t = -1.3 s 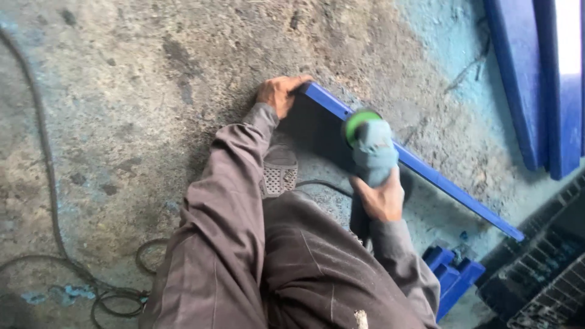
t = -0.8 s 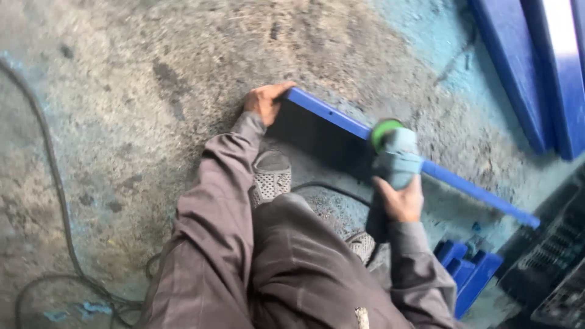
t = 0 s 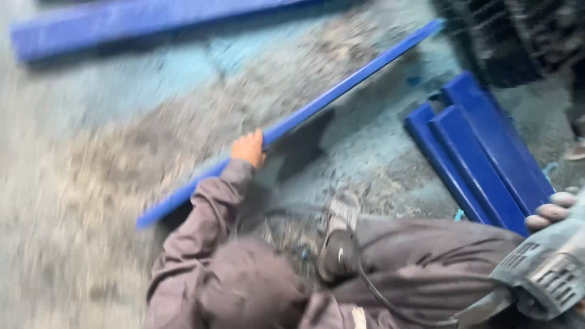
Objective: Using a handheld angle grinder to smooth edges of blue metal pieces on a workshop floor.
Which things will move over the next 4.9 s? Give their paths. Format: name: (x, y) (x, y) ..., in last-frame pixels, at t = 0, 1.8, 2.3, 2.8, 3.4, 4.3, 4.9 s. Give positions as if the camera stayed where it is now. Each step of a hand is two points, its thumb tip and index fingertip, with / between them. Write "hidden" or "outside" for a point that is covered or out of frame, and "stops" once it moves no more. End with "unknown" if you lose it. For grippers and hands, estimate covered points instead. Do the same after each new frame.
angle grinder with green disc: (544, 270) hidden hidden (415, 176) (398, 167) (377, 153) (316, 163)
long blue plank: (288, 125) (109, 251) (170, 240) (226, 203) (247, 205) (266, 184) (265, 187)
left hand: (265, 155)/(258, 137) (49, 290)/(60, 267) (111, 281)/(118, 272) (236, 217)/(216, 185) (244, 218)/(232, 203) (256, 205)/(250, 186) (250, 212)/(244, 194)

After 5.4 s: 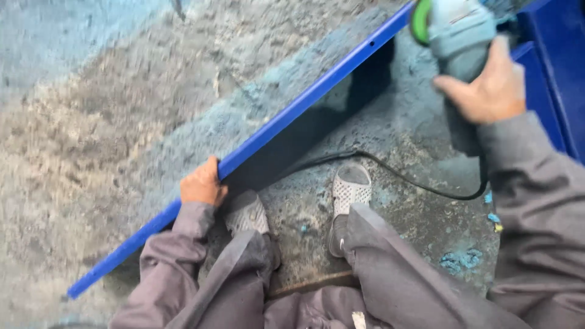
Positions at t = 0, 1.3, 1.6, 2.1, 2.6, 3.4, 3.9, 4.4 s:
angle grinder with green disc: (462, 55) (311, 120) (471, 18) (511, 97) (467, 68) (240, 151) (475, 7) (249, 149)
long blue plank: (245, 151) (248, 138) (246, 143) (256, 118) (285, 77) (297, 79) (332, 57) (307, 69)
left hand: (224, 182)/(215, 164) (231, 175)/(222, 155) (232, 176)/(222, 157) (240, 146)/(229, 132) (224, 144)/(214, 118) (184, 191)/(173, 180) (182, 196)/(173, 183) (188, 193)/(178, 182)
right hand: (435, 83)/(480, 57) (329, 152)/(343, 113) (446, 50)/(491, 18) (486, 110)/(521, 79) (438, 90)/(482, 59) (258, 181)/(264, 143) (449, 39)/(496, 0) (267, 176)/(274, 138)

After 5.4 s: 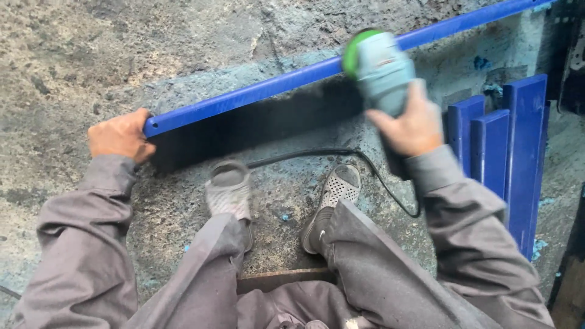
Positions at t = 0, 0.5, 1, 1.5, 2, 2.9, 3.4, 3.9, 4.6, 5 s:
angle grinder with green disc: (387, 87) (341, 94) (486, 58) (260, 125) (185, 157) (156, 162) (316, 134) (232, 128) outside (566, 245)
long blue plank: (340, 66) (357, 53) (346, 62) (297, 84) (277, 103) (287, 92) (286, 85) (292, 81) (403, 43) (364, 42)
left hand: (150, 141)/(143, 124) (146, 143)/(141, 126) (139, 141)/(135, 128) (146, 145)/(140, 122) (156, 140)/(147, 125) (153, 141)/(140, 127) (139, 145)/(129, 129) (131, 146)/(128, 125) (191, 99)/(179, 76) (308, 81)/(313, 40)
right hand: (368, 112)/(403, 89) (340, 126)/(366, 94) (465, 77)/(501, 64) (265, 154)/(280, 113) (207, 191)/(208, 144) (183, 195)/(183, 151) (314, 165)/(332, 127) (242, 164)/(254, 121) outside unknown

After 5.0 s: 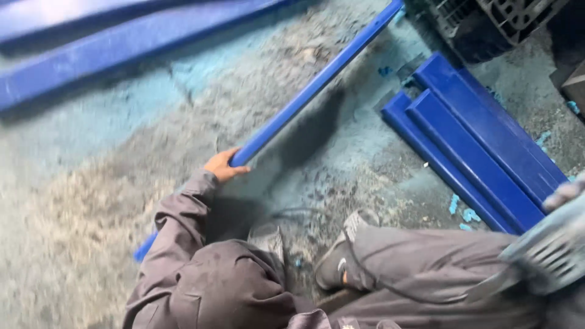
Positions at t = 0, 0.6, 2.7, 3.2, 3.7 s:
angle grinder with green disc: (478, 163) outside hidden hidden hidden
long blue plank: (270, 130) (329, 115) hidden hidden hidden
left hand: (248, 170)/(241, 147) (266, 191)/(258, 149) (121, 298)/(104, 302) outside (282, 247)/(270, 245)

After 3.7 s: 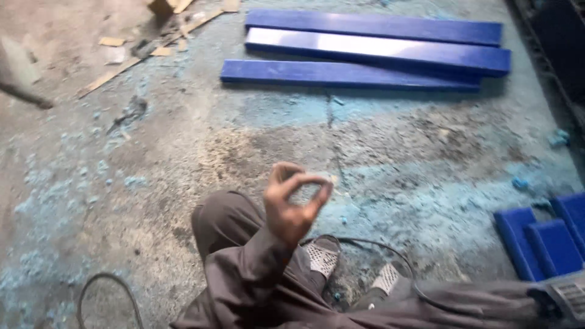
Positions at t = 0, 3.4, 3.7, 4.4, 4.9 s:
angle grinder with green disc: hidden hidden (546, 262) (485, 263) (482, 268)
long blue plank: hidden (305, 176) (304, 182) (298, 198) (290, 212)
left hand: (331, 196)/(324, 190) (248, 203)/(264, 180) (224, 210)/(241, 184) (292, 217)/(293, 181) (277, 220)/(277, 206)

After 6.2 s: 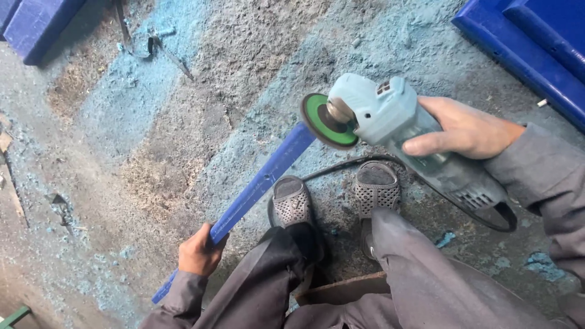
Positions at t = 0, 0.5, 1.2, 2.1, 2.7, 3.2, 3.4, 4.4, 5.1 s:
angle grinder with green disc: (407, 133) (478, 117) (350, 133) (462, 33) (317, 115) outside (331, 103) (566, 41) (302, 142)
long blue plank: (238, 208) (266, 166) (277, 135) (266, 152) (270, 145) (273, 143) (276, 139) (268, 137) (299, 100)
left hand: (227, 235)/(215, 231) (256, 183)/(254, 164) (254, 173)/(242, 161) (253, 176)/(244, 166) (251, 178)/(243, 166) (252, 176)/(245, 163) (253, 176)/(247, 161) (264, 153)/(252, 147) (217, 218)/(208, 208)
right hand: (411, 150)/(388, 120) (480, 154)/(469, 129) (344, 174)/(366, 130) (436, 77)/(481, 31) (323, 150)/(342, 109) (477, 33)/outside (343, 146)/(361, 97) (515, 76)/outside (305, 172)/(314, 135)

